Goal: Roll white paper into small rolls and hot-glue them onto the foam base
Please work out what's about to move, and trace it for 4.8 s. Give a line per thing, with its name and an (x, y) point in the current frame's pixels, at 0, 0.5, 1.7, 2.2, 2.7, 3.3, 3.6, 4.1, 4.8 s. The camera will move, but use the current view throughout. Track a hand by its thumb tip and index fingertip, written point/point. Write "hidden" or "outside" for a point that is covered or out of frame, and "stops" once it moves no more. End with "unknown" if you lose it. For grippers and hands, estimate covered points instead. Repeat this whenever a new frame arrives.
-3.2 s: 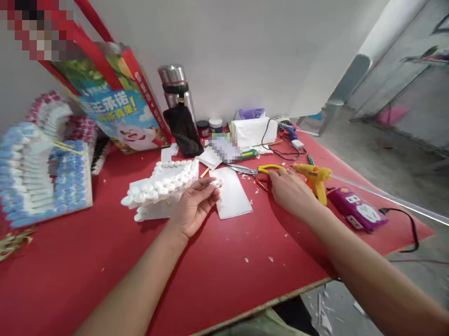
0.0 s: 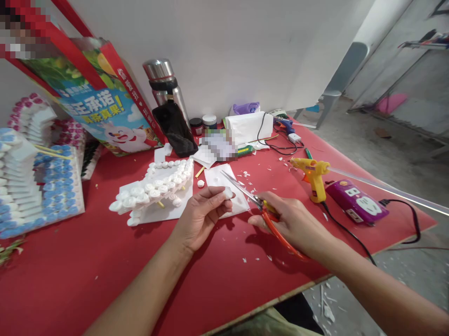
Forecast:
scissors with yellow and red handles: (262, 205) (258, 206) (265, 202) (254, 207) (256, 210) (259, 210) (260, 212) (264, 215) (277, 191)
small white paper roll: (229, 192) (230, 194) (225, 191) (226, 192) (227, 194) (228, 199) (230, 207) (231, 209) (227, 203)
left hand: (227, 197)/(224, 192) (226, 199)/(227, 197) (224, 196)/(220, 187) (223, 196)/(221, 189) (226, 197)/(224, 191) (226, 201)/(227, 197) (229, 209)/(230, 201) (230, 208)/(233, 206) (226, 207)/(229, 198)
right hand: (250, 218)/(257, 209) (246, 234)/(251, 203) (248, 227)/(256, 195) (240, 235)/(249, 204) (243, 229)/(251, 209) (248, 239)/(254, 206) (250, 244)/(255, 209) (256, 231)/(262, 214) (280, 200)/(281, 193)

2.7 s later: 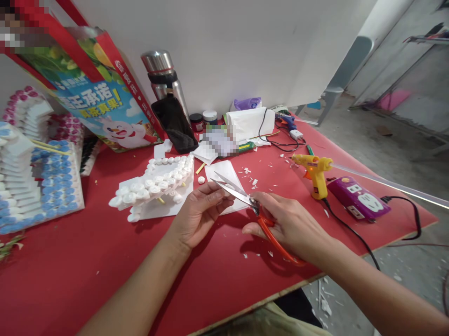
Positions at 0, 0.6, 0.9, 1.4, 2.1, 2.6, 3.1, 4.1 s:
scissors with yellow and red handles: (257, 206) (261, 206) (261, 208) (265, 211) (278, 187) (272, 183) (281, 203) (281, 203)
small white paper roll: (228, 189) (229, 195) (232, 203) (232, 205) (229, 198) (205, 195) (204, 186) (208, 189)
left hand: (228, 193)/(225, 187) (227, 197)/(228, 193) (230, 205)/(231, 197) (232, 204)/(234, 202) (227, 203)/(230, 194) (207, 200)/(211, 194) (205, 190)/(205, 180) (206, 191)/(211, 196)
right hand: (244, 225)/(252, 205) (250, 235)/(255, 203) (251, 240)/(256, 205) (257, 227)/(263, 210) (281, 197)/(282, 190) (274, 189)/(284, 189) (220, 194)/(218, 205) (238, 164)/(240, 167)

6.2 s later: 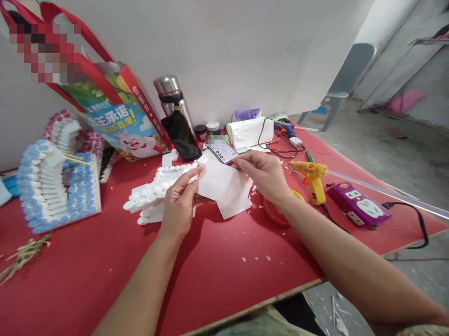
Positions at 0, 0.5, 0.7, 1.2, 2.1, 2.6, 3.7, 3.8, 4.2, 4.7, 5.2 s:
white tissue paper sheet: (219, 179) (224, 189) (225, 192) (223, 184) (234, 211) (230, 200) (236, 206) (235, 202) (235, 201) (239, 202) (239, 195)
left hand: (201, 181)/(203, 167) (203, 182)/(207, 177) (205, 183)/(209, 177) (207, 185)/(209, 174) (214, 188)/(210, 197) (215, 188)/(215, 187) (218, 192)/(221, 190) (217, 192)/(221, 187) (210, 195)/(217, 192) (221, 196)/(223, 190) (215, 193)/(221, 186)
right hand: (239, 162)/(235, 164) (234, 169)/(234, 174) (237, 171)/(234, 176) (235, 165)/(239, 180) (232, 163)/(240, 188) (227, 189)/(219, 181) (228, 195)/(222, 187) (230, 191)/(223, 184) (238, 190)/(230, 188) (238, 192)/(227, 183) (238, 189)/(227, 187)

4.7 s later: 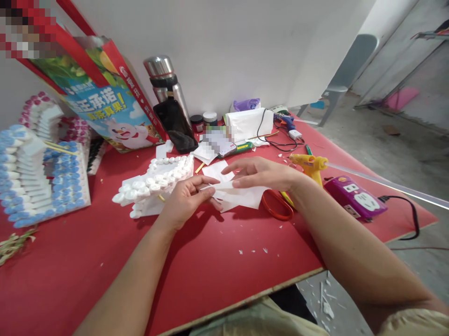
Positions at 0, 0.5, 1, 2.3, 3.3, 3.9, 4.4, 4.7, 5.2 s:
white tissue paper sheet: (237, 195) (237, 187) (245, 202) (257, 204) (257, 206) (254, 205) (246, 209) stops
left hand: (217, 189)/(219, 183) (211, 186)/(217, 179) (221, 196)/(223, 189) (218, 187)/(221, 186) (213, 184)/(223, 203) (219, 184)/(218, 195) (214, 191)/(216, 197) (219, 185)/(221, 193) (218, 187)/(218, 197)
right hand: (236, 185)/(224, 176) (235, 182)/(224, 180) (221, 180)/(217, 191) (224, 188)/(229, 195) (227, 186)/(235, 195) (222, 184)/(225, 186) (220, 187)/(222, 190) (219, 185)/(223, 186) (217, 180)/(224, 186)

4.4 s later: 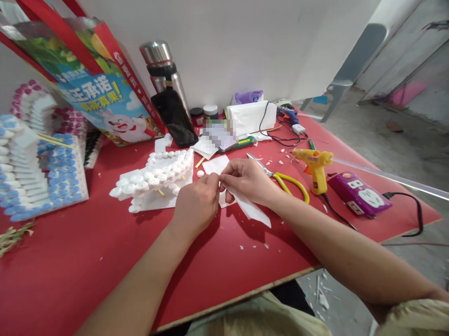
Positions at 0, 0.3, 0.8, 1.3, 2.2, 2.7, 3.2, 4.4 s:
white tissue paper sheet: (247, 204) (248, 203) (245, 201) (245, 202) (250, 195) (247, 193) (243, 196) (245, 196)
right hand: (220, 182)/(223, 185) (220, 180)/(224, 181) (217, 174)/(225, 181) (217, 173)/(223, 177) (220, 186)/(227, 184) (219, 180)/(224, 178) (220, 178)/(225, 181) (217, 177)/(222, 180)

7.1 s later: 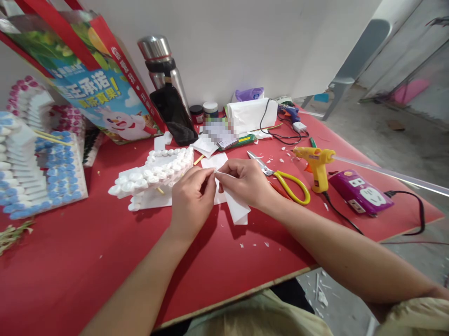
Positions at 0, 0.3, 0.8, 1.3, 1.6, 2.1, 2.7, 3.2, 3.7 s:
white tissue paper sheet: (235, 203) (240, 202) (239, 198) (238, 204) (233, 199) (239, 196) (233, 192) (218, 172) (237, 190)
right hand: (217, 176)/(221, 185) (221, 172)/(222, 181) (217, 173)/(222, 180) (222, 177)/(229, 184) (218, 176)/(222, 183) (219, 173)/(224, 180) (220, 162)/(215, 175) (220, 172)/(233, 185) (221, 167)/(217, 173)

